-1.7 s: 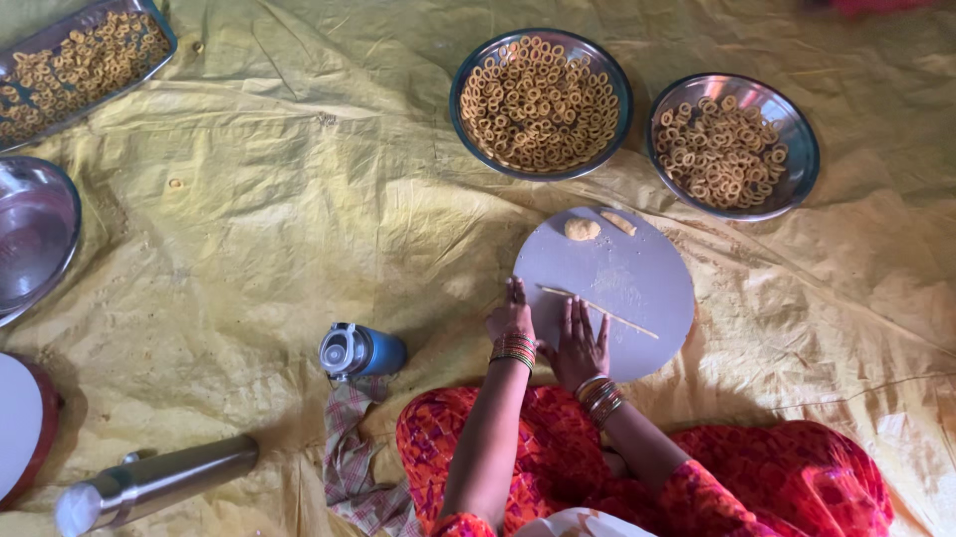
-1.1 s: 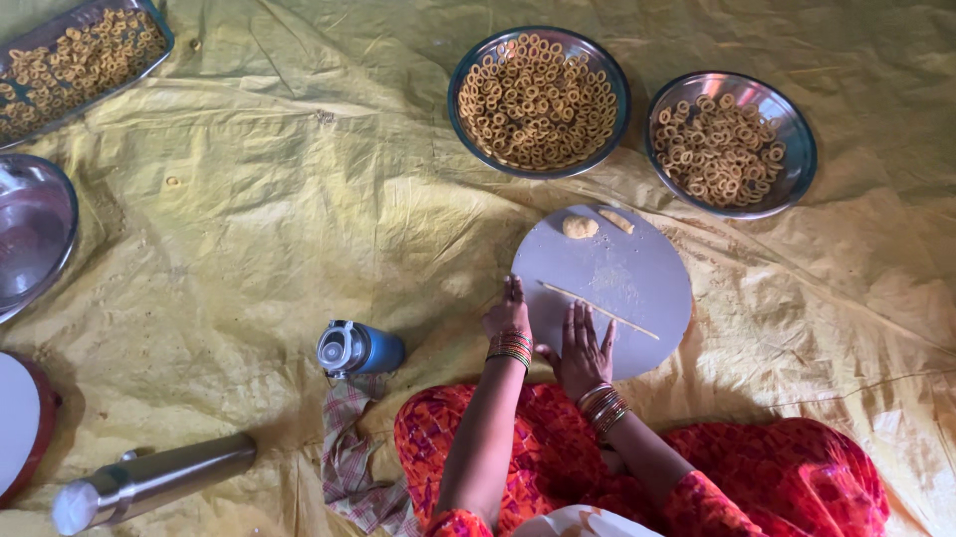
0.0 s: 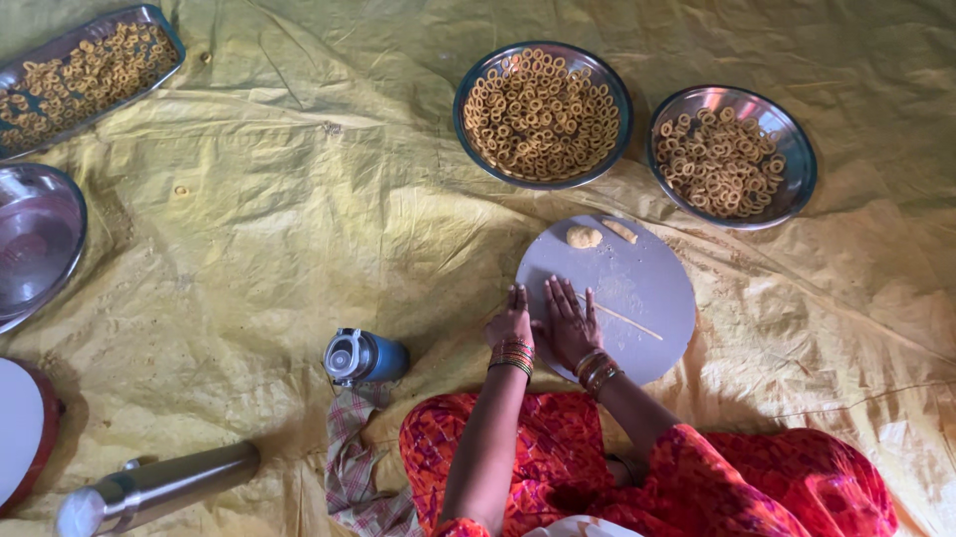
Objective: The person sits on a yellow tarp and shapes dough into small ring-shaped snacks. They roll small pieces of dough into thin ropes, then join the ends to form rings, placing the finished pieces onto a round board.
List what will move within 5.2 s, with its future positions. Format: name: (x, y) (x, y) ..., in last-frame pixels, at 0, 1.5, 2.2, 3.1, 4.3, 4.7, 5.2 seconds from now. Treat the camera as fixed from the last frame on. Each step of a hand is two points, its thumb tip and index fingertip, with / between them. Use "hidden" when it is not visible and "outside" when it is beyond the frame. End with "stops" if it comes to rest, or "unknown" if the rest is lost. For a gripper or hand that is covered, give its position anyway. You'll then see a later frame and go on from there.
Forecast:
left hand: (531, 322)/(520, 283) (526, 326)/(517, 286) (513, 318)/(513, 282) (514, 320)/(508, 287) (510, 325)/(506, 288) (508, 316)/(505, 287) (507, 315)/(503, 287)
right hand: (535, 324)/(549, 283) (537, 333)/(549, 297) (538, 348)/(567, 304) (571, 299)/(611, 267) (584, 306)/(625, 275) (574, 367)/(610, 324) (570, 378)/(605, 332)

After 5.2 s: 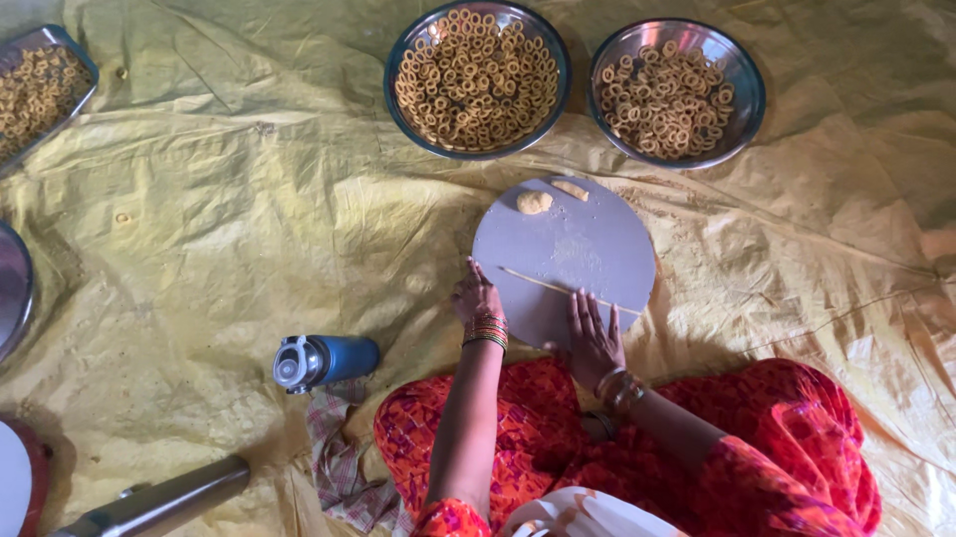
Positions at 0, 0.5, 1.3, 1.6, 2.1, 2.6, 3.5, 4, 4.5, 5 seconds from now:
long thin dough strand: (571, 291) (574, 289) (559, 311) (561, 311) (558, 300) (559, 298) (540, 308) (548, 311) (573, 320) (575, 318)
left hand: (481, 290)/(473, 262) (478, 290)/(470, 261) (504, 288)/(507, 286) (513, 294)/(518, 289) (538, 292)/(533, 279) (542, 289)/(537, 277) (533, 304)/(538, 295) (540, 308)/(537, 287) (528, 270)/(518, 257) (518, 242)/(511, 237)
right hand: (546, 344)/(576, 294) (560, 315)/(598, 271) (595, 333)/(597, 304) (578, 336)/(577, 305) (547, 308)/(548, 290) (553, 310)/(552, 292) (552, 315)/(551, 306) (553, 306)/(548, 299) (582, 286)/(572, 285) (582, 290)/(574, 285)

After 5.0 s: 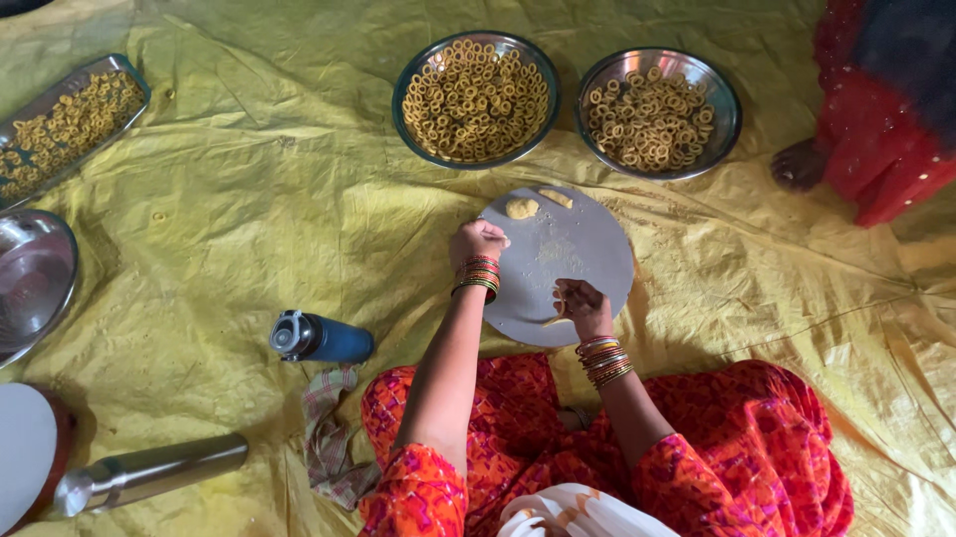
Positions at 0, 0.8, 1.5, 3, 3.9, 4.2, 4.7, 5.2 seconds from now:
long thin dough strand: (560, 315) (532, 309) (528, 300) (530, 299) (557, 305) (558, 305) (537, 295) (530, 293)
left hand: (506, 241)/(500, 237) (523, 297)/(526, 296) (513, 289)/(515, 284) (522, 301)/(523, 287) (513, 255)/(513, 247) (520, 267)/(519, 254) (533, 302)/(533, 290) (520, 281)/(525, 281)
right hand: (567, 288)/(560, 284) (532, 304)/(540, 274) (534, 311)/(531, 296) (540, 298)/(537, 288) (559, 282)/(559, 277) (559, 286)/(554, 278) (548, 288)/(542, 277) (537, 309)/(534, 298)

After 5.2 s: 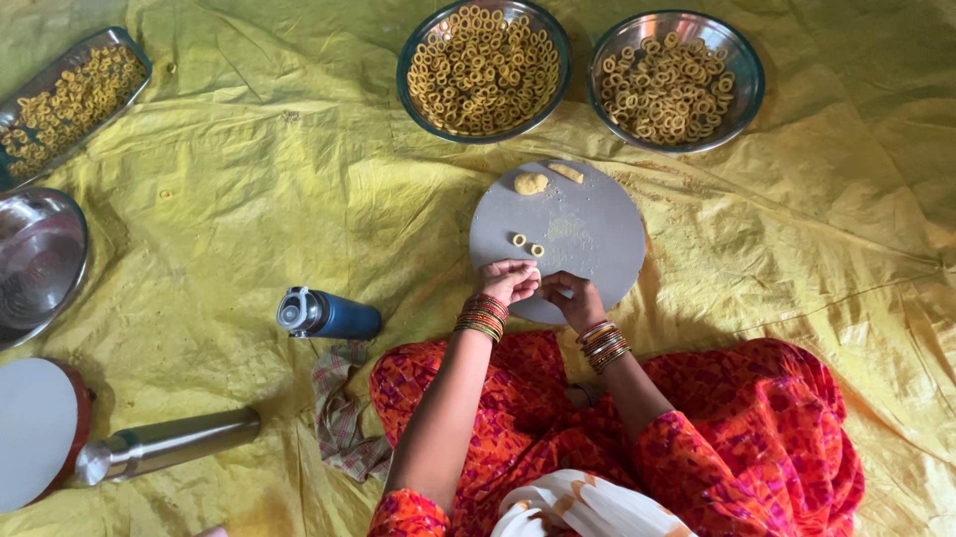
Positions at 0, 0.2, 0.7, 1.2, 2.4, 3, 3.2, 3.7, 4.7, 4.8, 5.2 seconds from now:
long thin dough strand: (539, 277) (542, 276) (539, 270) (529, 282) (539, 284) (560, 280) (559, 280) (552, 271) (544, 274) stops
small dough ring: hidden hidden hidden hidden hidden (518, 268) (519, 238) stops
left hand: (530, 265)/(534, 265) (527, 263)/(532, 261) (531, 262)/(531, 257) (527, 284)/(531, 272) (527, 280)/(531, 274) (515, 267)/(516, 247) (519, 240)/(514, 224) (528, 246)/(532, 241) (527, 280)/(534, 276) (525, 280)/(534, 274) (526, 278)/(526, 265)
right hand: (546, 294)/(543, 282) (549, 286)/(548, 277) (543, 281)/(548, 253) (535, 287)/(538, 260) (541, 285)/(541, 269) (571, 283)/(572, 273) (563, 286)/(569, 284) (565, 277)/(564, 272) (557, 267)/(556, 267) (556, 268)/(556, 268) (553, 276)/(546, 268)

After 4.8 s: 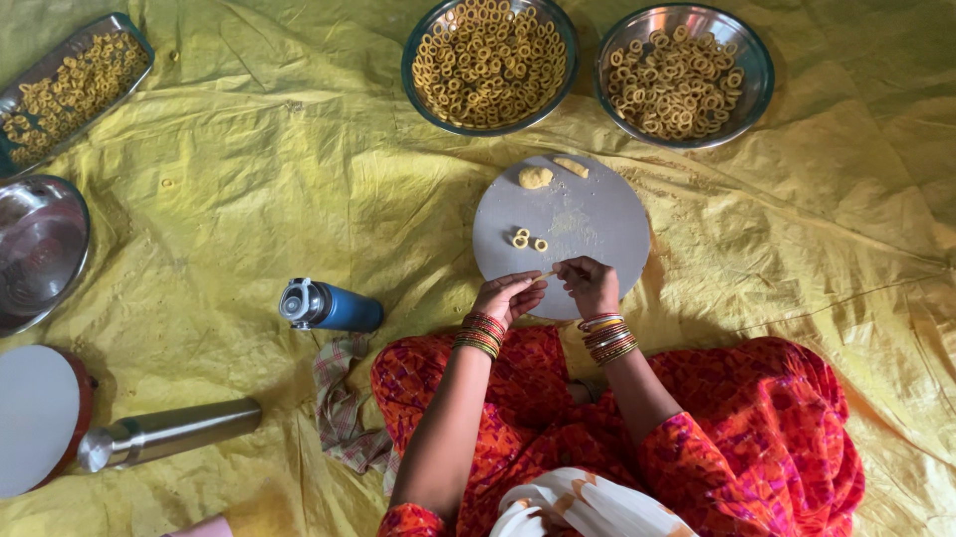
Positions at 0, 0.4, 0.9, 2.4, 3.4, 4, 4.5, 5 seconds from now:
short dough log: (572, 166) (572, 166) (572, 166) (572, 166) (572, 166) (572, 166) (572, 166) (592, 223)
left hand: (528, 280)/(536, 274) (528, 278)/(529, 265) (530, 266)/(529, 262) (533, 267)/(533, 257) (529, 268)/(529, 263) (505, 272)/(494, 245) (524, 300)/(495, 247) (511, 271)/(498, 249)
right hand: (559, 268)/(559, 268) (556, 276)/(549, 268) (543, 279)/(545, 275) (545, 272)/(548, 274) (564, 269)/(559, 268) (585, 269)/(586, 255) (581, 195)/(590, 171) (617, 240)/(602, 220)

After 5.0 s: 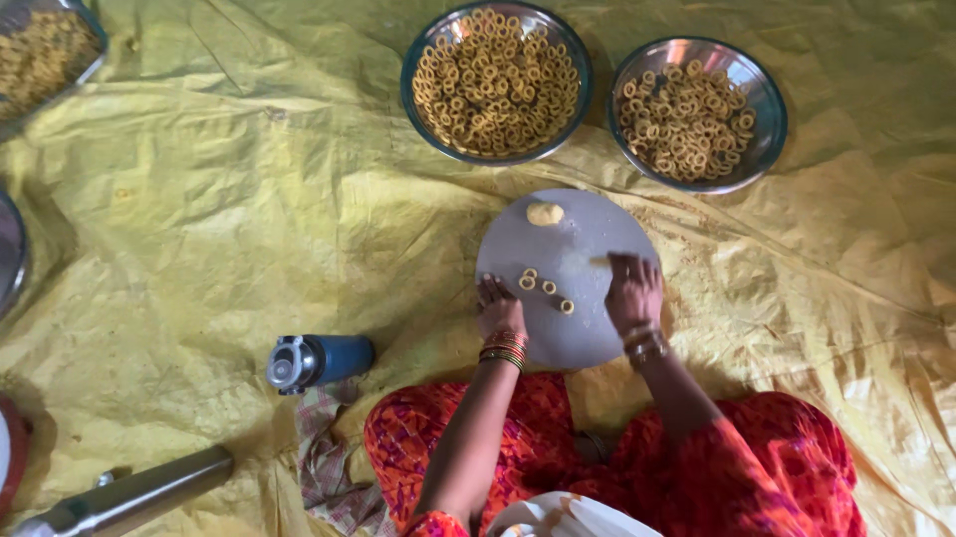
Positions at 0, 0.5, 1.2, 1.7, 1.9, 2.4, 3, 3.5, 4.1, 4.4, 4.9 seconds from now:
short dough log: (602, 261) hidden hidden (582, 310) (590, 304) hidden hidden hidden hidden (614, 288) (619, 285)
right hand: (623, 278)/(610, 256) (605, 248)/(642, 219) (573, 284)/(610, 251) (564, 343)/(598, 302) (581, 309)/(611, 273) (559, 365)/(589, 320) (569, 302)/(596, 258) (590, 220)/(632, 189) (581, 225)/(619, 195) (552, 314)/(589, 272) (550, 287)/(589, 249)

